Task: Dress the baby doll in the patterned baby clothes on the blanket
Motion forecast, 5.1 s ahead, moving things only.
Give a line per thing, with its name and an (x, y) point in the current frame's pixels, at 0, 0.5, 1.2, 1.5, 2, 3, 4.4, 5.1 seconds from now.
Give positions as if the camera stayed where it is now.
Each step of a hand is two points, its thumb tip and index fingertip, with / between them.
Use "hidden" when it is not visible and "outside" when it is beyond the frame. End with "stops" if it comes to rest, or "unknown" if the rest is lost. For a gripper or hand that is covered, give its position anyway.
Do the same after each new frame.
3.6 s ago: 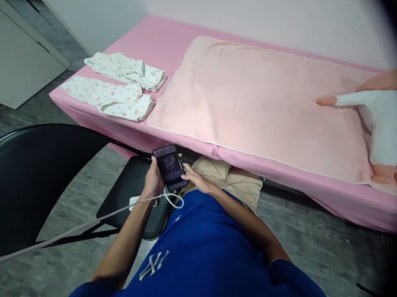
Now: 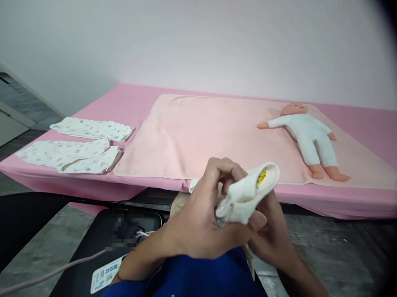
green-patterned baby shirt: (247, 196) (230, 166) (211, 141) (210, 139) (210, 134) (212, 126) (215, 131) (211, 133)
left hand: (265, 228)/(245, 182) (227, 144)/(222, 135) (185, 126)/(179, 128) (184, 121)/(181, 121) (187, 118)/(183, 114) (208, 118)/(203, 118) unknown
right hand: (232, 221)/(239, 191) (259, 145)/(263, 149) (241, 133)/(245, 140) (240, 123)/(245, 127) (243, 125)/(245, 121) (205, 135)/(211, 135) (249, 138)/(253, 143) (237, 119)/(243, 121)

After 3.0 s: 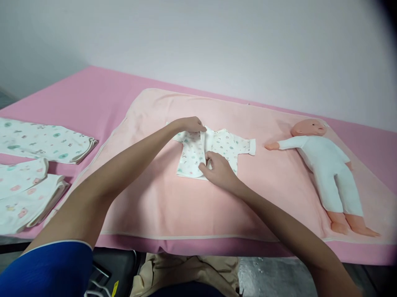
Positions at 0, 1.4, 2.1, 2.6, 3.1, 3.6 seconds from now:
right hand: (201, 165)/(209, 166) (260, 172)/(264, 179) (244, 138)/(251, 140) (231, 137)/(231, 128) (249, 155)/(257, 158) (248, 162)/(249, 151)

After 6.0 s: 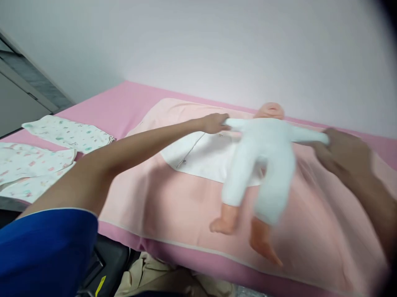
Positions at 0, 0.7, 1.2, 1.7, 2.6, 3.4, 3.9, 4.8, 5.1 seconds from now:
green-patterned baby shirt: (205, 155) (205, 155) (200, 160) (204, 156) (207, 154) (201, 148) (200, 150) (222, 161) (239, 166)
baby doll: (264, 153) (210, 152) (218, 155) (223, 156) (222, 157) (221, 155) (218, 156) (211, 155) (211, 155)
left hand: (231, 128)/(227, 125) (188, 141)/(194, 134) (197, 144)/(193, 139) (192, 126)/(191, 130) (189, 117)/(190, 119) (188, 114)/(188, 117) (202, 120)/(202, 122) (251, 134)/(243, 132) (246, 138)/(238, 134)
right hand: (306, 140)/(312, 144) (229, 138)/(231, 125) (209, 129)/(212, 129) (220, 128)/(222, 130) (214, 132)/(217, 132) (210, 129)/(214, 128) (199, 129)/(201, 128) (231, 152)/(240, 152) (241, 148)/(246, 153)

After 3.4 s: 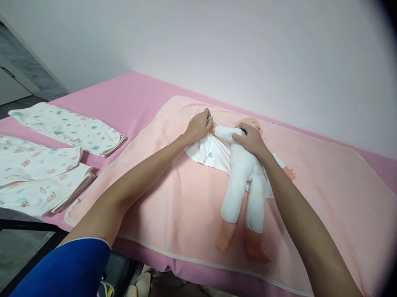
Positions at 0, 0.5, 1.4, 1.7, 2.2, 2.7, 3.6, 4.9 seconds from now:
green-patterned baby shirt: (214, 152) (212, 154) (234, 166) (251, 173) (255, 167) (253, 172) (236, 153) (234, 155)
baby doll: (247, 165) (241, 165) (232, 163) (232, 163) (228, 161) (231, 163) (237, 170) (232, 168)
left hand: (211, 118)/(211, 120) (227, 125)/(225, 127) (279, 146)/(268, 143) (274, 150)/(265, 144) (266, 161)/(258, 155) (272, 126)/(275, 129) (217, 168)/(218, 159) (199, 142)/(202, 131)
right hand: (235, 136)/(238, 135) (222, 134)/(222, 133) (251, 160)/(258, 161) (261, 157)/(265, 163) (284, 154)/(290, 161) (260, 150)/(263, 156) (254, 185)/(257, 181) unknown

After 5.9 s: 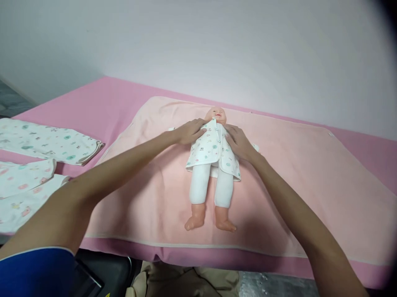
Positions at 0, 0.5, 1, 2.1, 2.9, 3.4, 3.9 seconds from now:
green-patterned baby shirt: (213, 148) (214, 146) (215, 151) (218, 143) (211, 204) stops
green-patterned baby pants: (48, 141) (48, 141) (48, 141) (48, 141) (26, 143) (234, 262) (285, 176)
baby doll: (213, 158) (213, 158) (213, 158) (219, 155) (211, 269) stops
left hand: (203, 127)/(207, 122) (191, 169)/(189, 162) (183, 152)/(181, 138) (185, 133)/(183, 125) (70, 130)/(62, 133) outside/(208, 246) unknown
right hand: (230, 134)/(224, 125) (234, 185)/(237, 182) (253, 169)/(258, 155) (248, 149)/(250, 137) (236, 287)/(230, 262) (230, 224)/(221, 205) unknown

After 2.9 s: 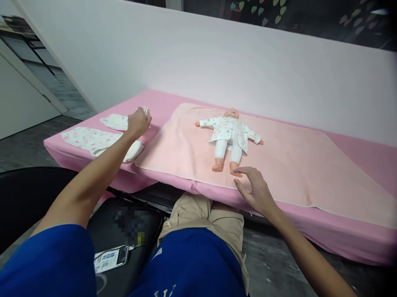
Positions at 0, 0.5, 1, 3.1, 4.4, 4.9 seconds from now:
green-patterned baby pants: (124, 121) (236, 179) (256, 118) (251, 124) (241, 123) (256, 115)
left hand: (154, 113)/(148, 115) (227, 156)/(225, 152) (270, 77)/(255, 69) (247, 74)/(239, 94) (251, 95)/(244, 107) (251, 102)/(241, 112)
right hand: (237, 181)/(234, 172) (235, 148)/(231, 148) (270, 89)/(274, 60) (291, 85)/(295, 100) (245, 119)/(245, 120) (266, 91)/(256, 95)

